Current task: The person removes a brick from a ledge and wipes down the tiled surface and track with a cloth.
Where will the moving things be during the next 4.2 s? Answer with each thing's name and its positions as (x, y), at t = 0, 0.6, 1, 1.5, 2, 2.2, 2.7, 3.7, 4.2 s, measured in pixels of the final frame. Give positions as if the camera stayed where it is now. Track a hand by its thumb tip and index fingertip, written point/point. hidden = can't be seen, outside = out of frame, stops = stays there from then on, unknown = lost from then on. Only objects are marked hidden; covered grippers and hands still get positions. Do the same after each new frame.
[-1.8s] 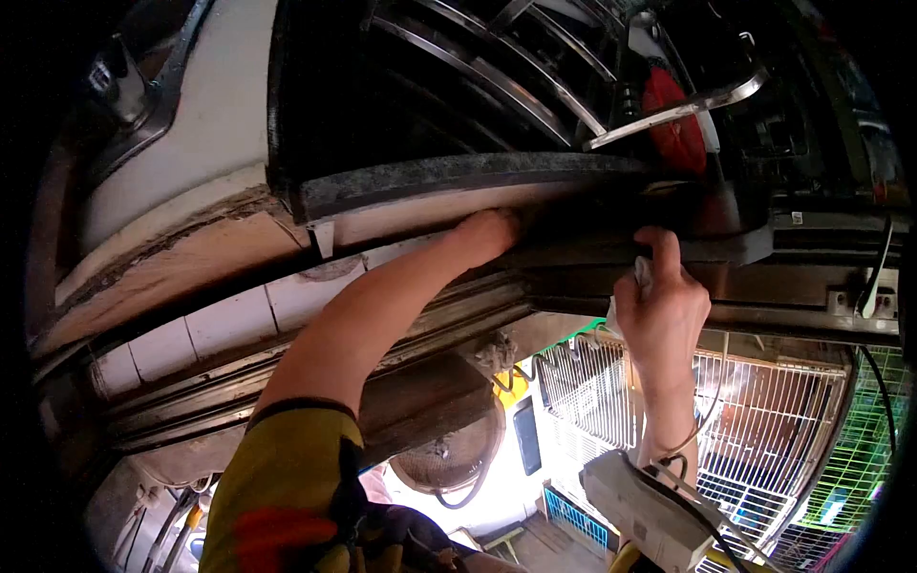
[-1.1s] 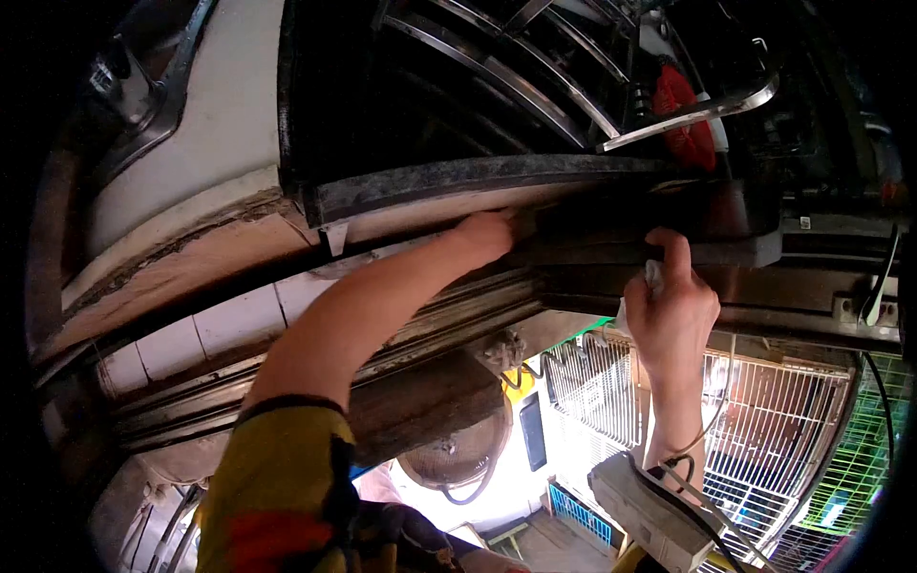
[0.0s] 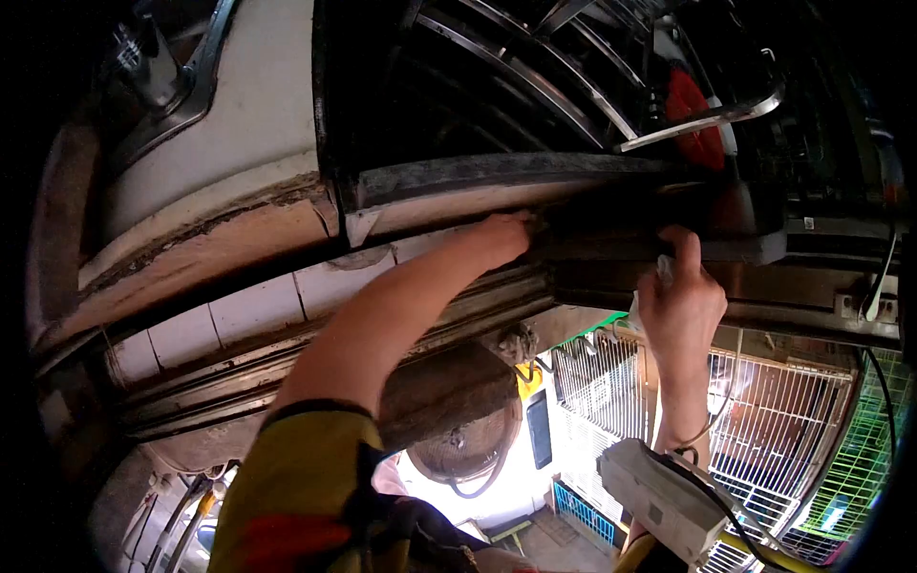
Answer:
small grey wiping rag: (534, 225) (477, 244) (360, 286) (240, 317) (400, 276) (336, 289) (156, 351) (126, 347) hidden
crumpled dirty white rag: (659, 274) (641, 307) (615, 327) (559, 462) (517, 478) (513, 470) (515, 465) (511, 449) (512, 451)
left hand: (513, 243)/(513, 242) (450, 270)/(465, 264) (333, 304)/(345, 301) (226, 337)/(237, 335) (377, 293)/(388, 282) (313, 308)/(321, 302) (148, 363)/(156, 355) (120, 359)/(119, 350) (100, 355)/(99, 351)
right hand: (658, 272)/(671, 237) (660, 270)/(671, 235) (634, 302)/(663, 251) (570, 444)/(574, 422) (529, 454)/(531, 432) (524, 445)/(525, 424) (528, 443)/(527, 422) (520, 428)/(521, 411) (520, 424)/(520, 407)

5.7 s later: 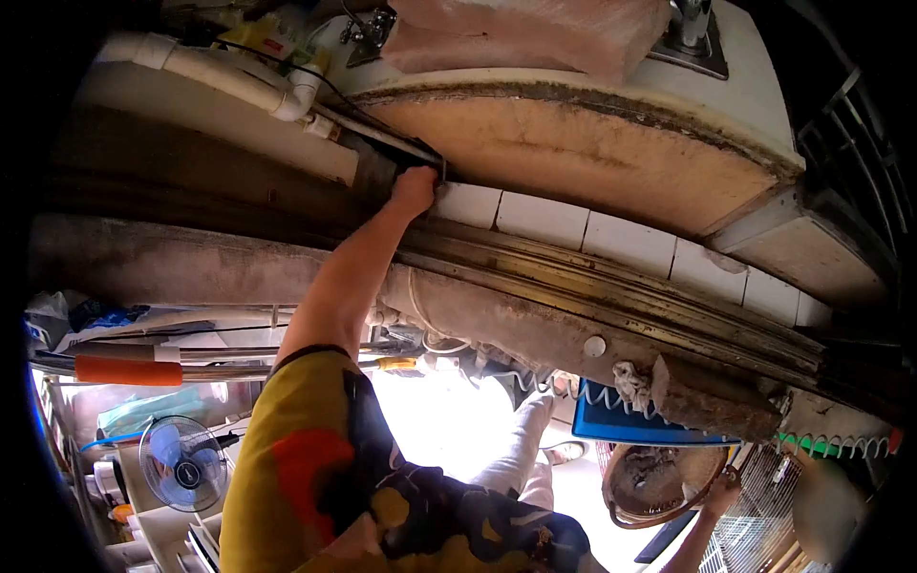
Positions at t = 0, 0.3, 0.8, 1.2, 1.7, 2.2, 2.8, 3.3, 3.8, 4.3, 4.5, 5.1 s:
small grey wiping rag: hidden hidden hidden (462, 195) (453, 208) (456, 208) (449, 204) (347, 160) (393, 183) (429, 202) (439, 207) (457, 212)
left hand: (423, 189)/(429, 189) (419, 195)/(419, 194) (417, 198)/(421, 195) (441, 188)/(456, 180) (427, 204)/(434, 202) (435, 204)/(448, 201) (436, 207)/(441, 202) (329, 152)/(332, 152) (398, 196)/(400, 194) (418, 202)/(423, 200) (422, 202)/(431, 198) (450, 209)/(463, 205)

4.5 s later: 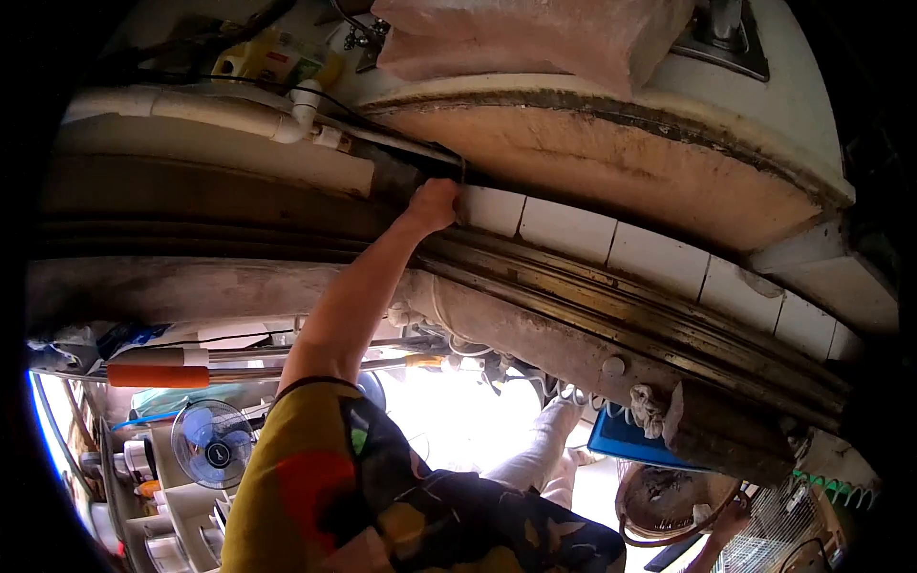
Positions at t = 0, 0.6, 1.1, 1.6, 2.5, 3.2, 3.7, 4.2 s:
small grey wiping rag: (461, 212) (479, 218) (650, 267) (729, 294) outside outside outside (498, 314)
crumpled dirty white rag: (702, 513) (700, 516) (701, 515) (713, 525) outside outside outside outside
left hand: (444, 207)/(454, 203) (472, 216)/(486, 210) (638, 268)/(646, 259) (723, 294)/(739, 289) outside outside outside (490, 336)/(487, 317)
right hand: (737, 504)/(740, 493) (736, 506)/(737, 496) (735, 505)/(739, 493) (736, 513)/(743, 504) outside outside outside (678, 568)/(683, 559)

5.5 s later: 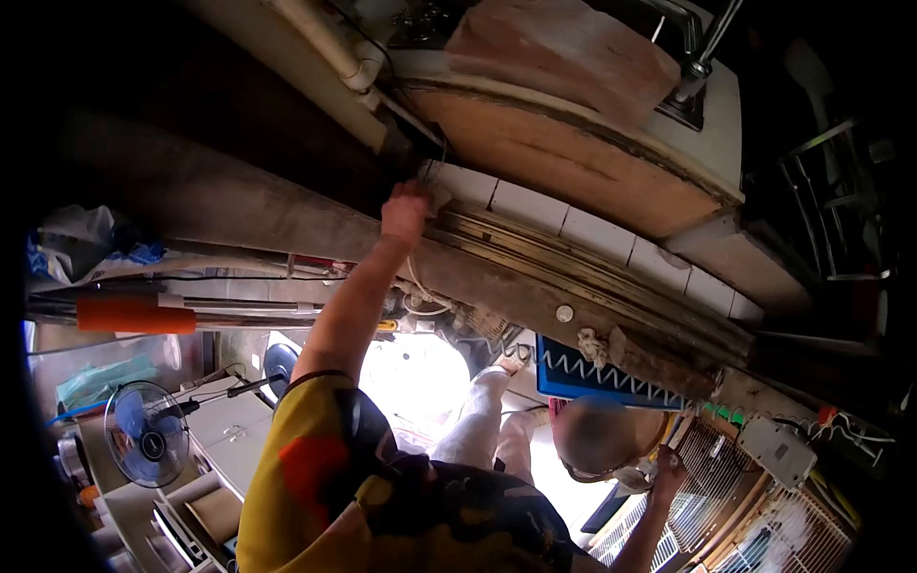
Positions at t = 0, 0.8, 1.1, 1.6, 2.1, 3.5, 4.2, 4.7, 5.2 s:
small grey wiping rag: (436, 198) (633, 281) (523, 237) (538, 234) (520, 235) (721, 310) (741, 324) (739, 336) (672, 305)
crumpled dirty white rag: (636, 477) (635, 485) (629, 487) (619, 491) (624, 487) (621, 536) (626, 537) (634, 525) (637, 497)
left hand: (417, 206)/(421, 199) (603, 288)/(618, 278) (496, 238)/(512, 227) (516, 251)/(524, 244) (499, 234)/(511, 223) (740, 336)/(748, 333) (743, 357)/(746, 353) (727, 346)/(732, 341) (654, 306)/(670, 303)
right hand: (663, 451)/(663, 446) (663, 462)/(664, 458) (656, 466)/(657, 461) (649, 467)/(648, 465) (654, 462)/(653, 458) (654, 523)/(650, 520) (657, 525)/(656, 520) (664, 512)/(662, 508) (665, 479)/(666, 473)

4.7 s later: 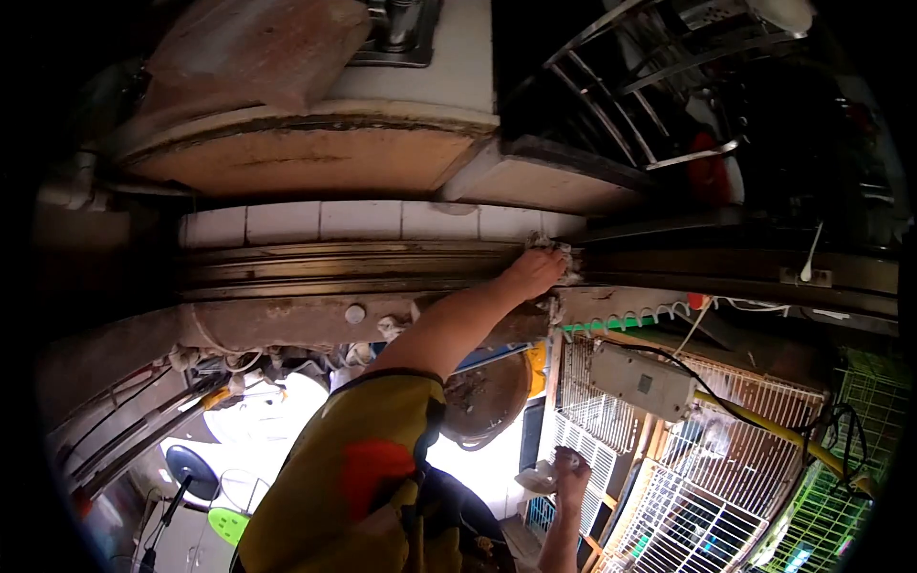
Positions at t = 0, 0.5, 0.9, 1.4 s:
small grey wiping rag: (559, 258) (461, 260) (440, 267) (423, 273)
crumpled dirty white rag: (539, 477) (522, 455) (518, 465) (521, 479)
left hand: (549, 273)/(553, 266) (440, 271)/(459, 259) (418, 264)/(441, 262) (417, 259)/(428, 257)
right hand: (562, 454)/(559, 450) (542, 427)/(541, 420) (539, 437)/(537, 430) (543, 454)/(542, 447)

